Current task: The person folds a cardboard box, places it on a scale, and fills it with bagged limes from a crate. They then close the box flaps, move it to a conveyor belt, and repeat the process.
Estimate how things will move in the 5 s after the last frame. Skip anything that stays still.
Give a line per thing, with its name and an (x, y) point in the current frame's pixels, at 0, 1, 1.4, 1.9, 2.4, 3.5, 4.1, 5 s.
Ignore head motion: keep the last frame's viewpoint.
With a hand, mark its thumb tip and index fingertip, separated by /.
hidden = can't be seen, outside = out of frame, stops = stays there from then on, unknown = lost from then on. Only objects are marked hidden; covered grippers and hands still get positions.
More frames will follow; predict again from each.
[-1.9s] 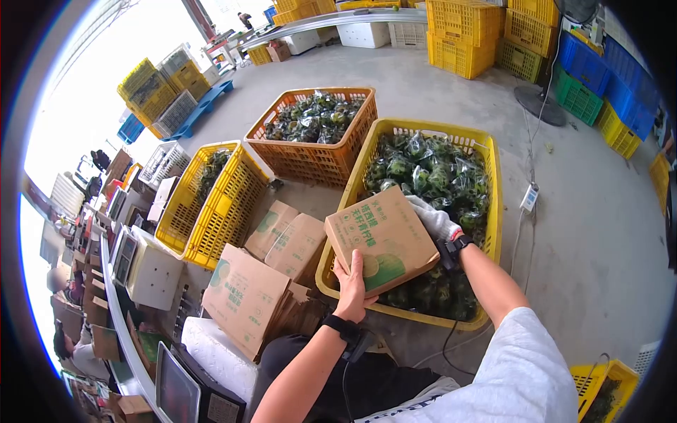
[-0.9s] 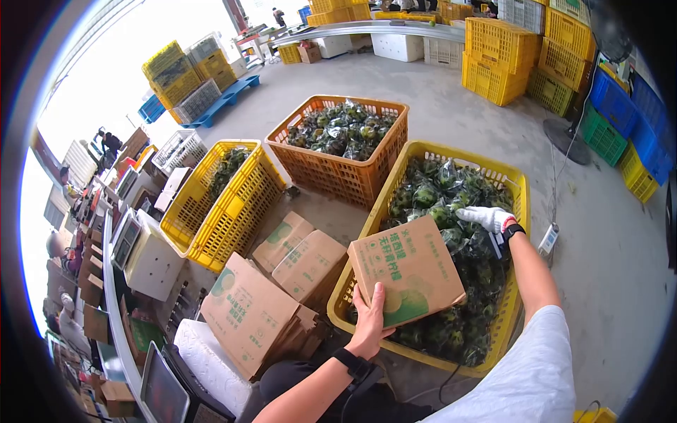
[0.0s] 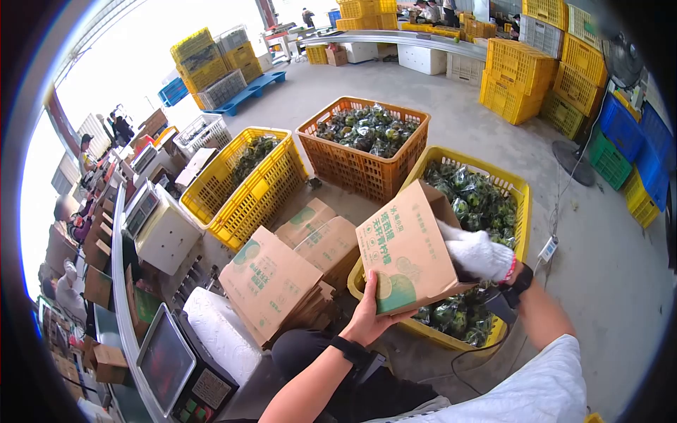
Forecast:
cardboard box with green print: (410, 250) (365, 257) (362, 256) (355, 256) (300, 261) (146, 355) (147, 357) (145, 348)
bagged green limes: hidden hidden (410, 232) (413, 223) (261, 277) hidden hidden hidden
left hand: (372, 270)/(397, 274) (314, 294)/(361, 286) (314, 295)/(359, 290) (308, 296)/(346, 286) (259, 331)/(284, 307) (151, 374)/(158, 364) (143, 390)/(132, 388) (144, 379)/(116, 362)
right hand: (442, 253)/(428, 235) (394, 271)/(395, 256) (385, 258)/(388, 254) (405, 237)/(404, 225) (201, 279)/(213, 238) (139, 375)/(133, 363) (146, 389)/(140, 376) (288, 252)/(289, 234)

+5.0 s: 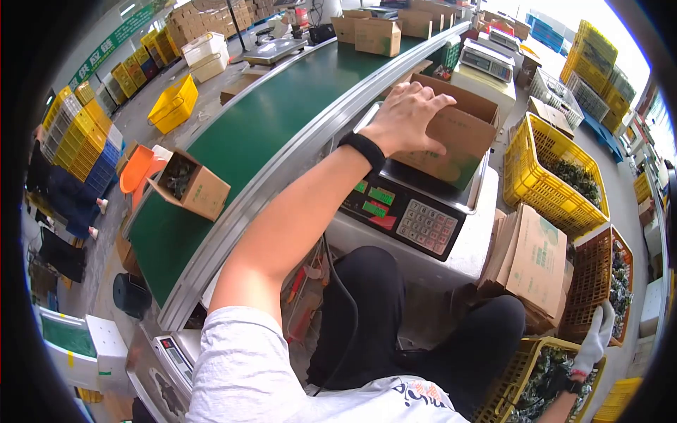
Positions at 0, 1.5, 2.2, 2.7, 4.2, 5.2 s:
bagged green lime: hidden hidden (546, 356) (583, 358) (513, 85) (436, 90)
left hand: (440, 146)/(452, 101) (348, 87)/(363, 92) (498, 212)/(505, 228) (490, 222)/(496, 237) (487, 227)/(490, 241) (375, 80)/(377, 96)
right hand: (600, 312)/(604, 304) (587, 266)/(590, 261) (539, 366)/(554, 356) (586, 357)/(586, 352) (521, 91)/(518, 80) (486, 133)/(491, 110)

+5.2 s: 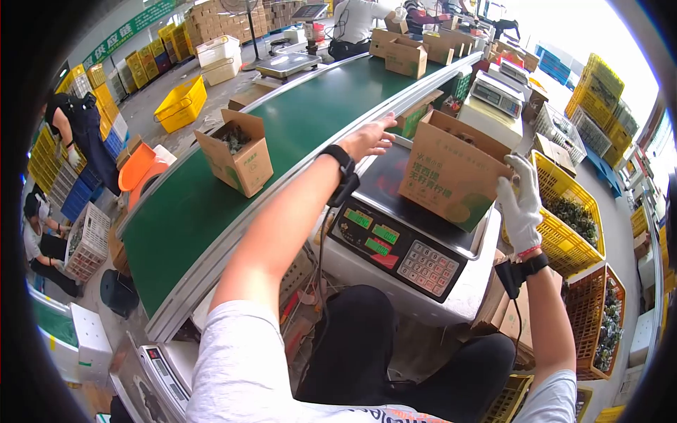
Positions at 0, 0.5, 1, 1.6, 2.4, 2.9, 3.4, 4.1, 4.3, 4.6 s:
cardboard box with green print: (455, 171) (446, 183) (444, 187) (451, 187) (467, 194) (199, 189) (209, 185) (216, 186) stops
cardboard box with green print: (516, 312) (516, 312) (516, 312) (516, 312) (516, 312) (516, 312) (516, 312) (526, 300) (529, 300) (555, 290)
bagged green lime: (463, 137) (463, 137) (460, 168) (456, 185) (464, 200) (195, 199) (204, 175) hidden hidden hidden
left hand: (394, 114)/(393, 130) (430, 156)/(430, 157) (426, 169)/(421, 155) (427, 172)/(424, 155) (436, 178)/(427, 162) (163, 183)/(171, 183) (168, 175)/(176, 174) (507, 327)/(499, 319) (518, 312)/(503, 311) (526, 297)/(512, 295)
right hand: (502, 183)/(509, 160) (475, 213)/(476, 193) (459, 186)/(453, 173) (502, 186)/(516, 165) (494, 224)/(493, 207) (454, 265)/(453, 241) (509, 269)/(512, 258) (544, 318)/(556, 323) (546, 320)/(556, 323) (580, 316)/(593, 305)

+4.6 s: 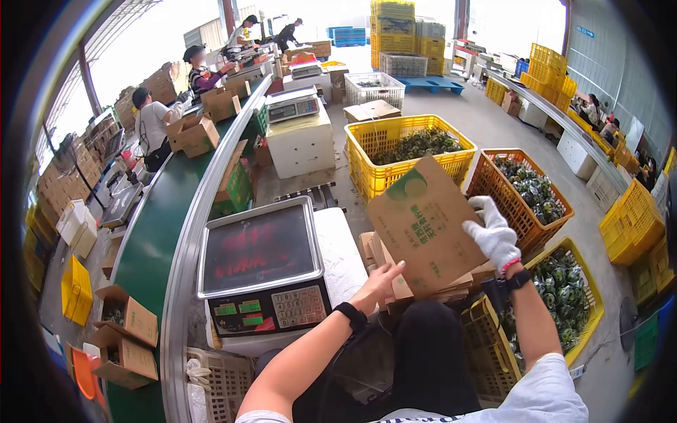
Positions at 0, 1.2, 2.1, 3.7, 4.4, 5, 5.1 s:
cardboard box with green print: (427, 226) (431, 232) (468, 260) (536, 277) (526, 247) (502, 243) (502, 240)
bunch of bagged green limes: hidden hidden hidden hidden (513, 332) (598, 257) (593, 227)
left hand: (400, 258)/(394, 263) (410, 248)/(403, 229) (433, 244)/(441, 218) (522, 260)/(519, 279) (488, 241)/(506, 257) (471, 242)/(480, 254) (468, 244)/(480, 256)
right hand: (467, 227)/(473, 206) (465, 185)/(455, 182) (493, 241)/(480, 231) (554, 290)/(557, 271) (506, 341)/(521, 325) (607, 270)/(612, 236) (603, 246)/(608, 200)

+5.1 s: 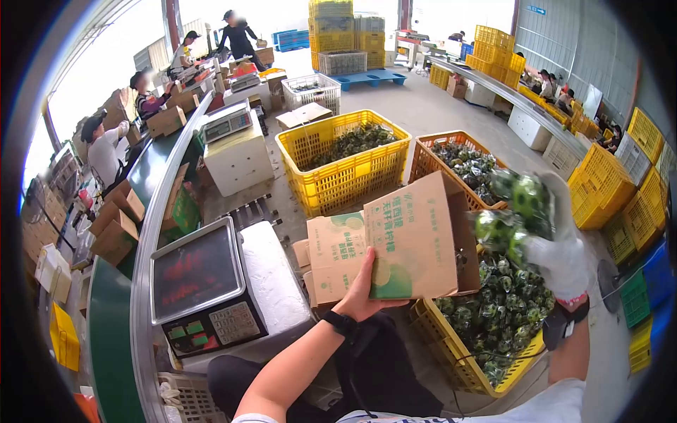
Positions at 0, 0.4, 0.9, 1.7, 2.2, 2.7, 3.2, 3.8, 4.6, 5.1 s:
cardboard box with green print: (419, 237) (319, 235) (288, 233) (192, 248) (193, 249) (188, 250) stops
bunch of bagged green limes: (513, 217) (295, 240) (416, 247) (146, 251) hidden hidden hidden hidden hidden hidden
bagged green lime: hidden hidden hidden hidden hidden hidden hidden hidden (444, 294) (402, 252)
left hand: (372, 249)/(397, 256) (261, 278)/(303, 262) (237, 291)/(278, 273) (199, 276)/(221, 273) (153, 277)/(147, 271) (152, 274)/(142, 263) unknown
right hand: (526, 243)/(538, 179) (279, 257)/(272, 212) (417, 238)/(402, 204) (165, 262)/(157, 251) (169, 258)/(166, 244) (135, 235)/(136, 228) (298, 239)/(293, 231) (333, 280)/(330, 276) (431, 306)/(437, 288) (405, 260)/(395, 239)

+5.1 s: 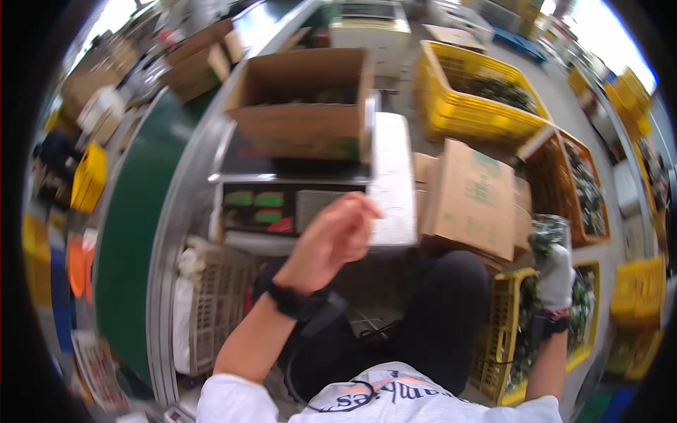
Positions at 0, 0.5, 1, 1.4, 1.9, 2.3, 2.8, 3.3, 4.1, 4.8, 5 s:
cardboard box with green print: (304, 104) (304, 104) (304, 104) (304, 104) (308, 108) (300, 106) (301, 110) (300, 106) (119, 158) (84, 193) (84, 193)
bagged green lime: (547, 235) (286, 95) (286, 95) (286, 95) (286, 95) (286, 95) hidden hidden (129, 146) hidden hidden
left hand: (349, 198)/(378, 216) (358, 223)/(374, 232) (375, 232)/(390, 244) (190, 153)/(217, 151) (247, 97)/(271, 100) (270, 111)/(276, 106) (267, 114)/(280, 113) (271, 106)/(292, 107) (116, 171)/(133, 161) (113, 189)/(123, 195) unknown
right hand: (556, 247)/(551, 220) (358, 41)/(346, 17) (483, 124)/(471, 111) (407, 145)/(412, 80) (339, 139)/(334, 117) (337, 130)/(336, 116) (294, 119)/(293, 112) (368, 106)/(376, 99) (333, 155)/(336, 103) (473, 206)/(501, 182) unknown

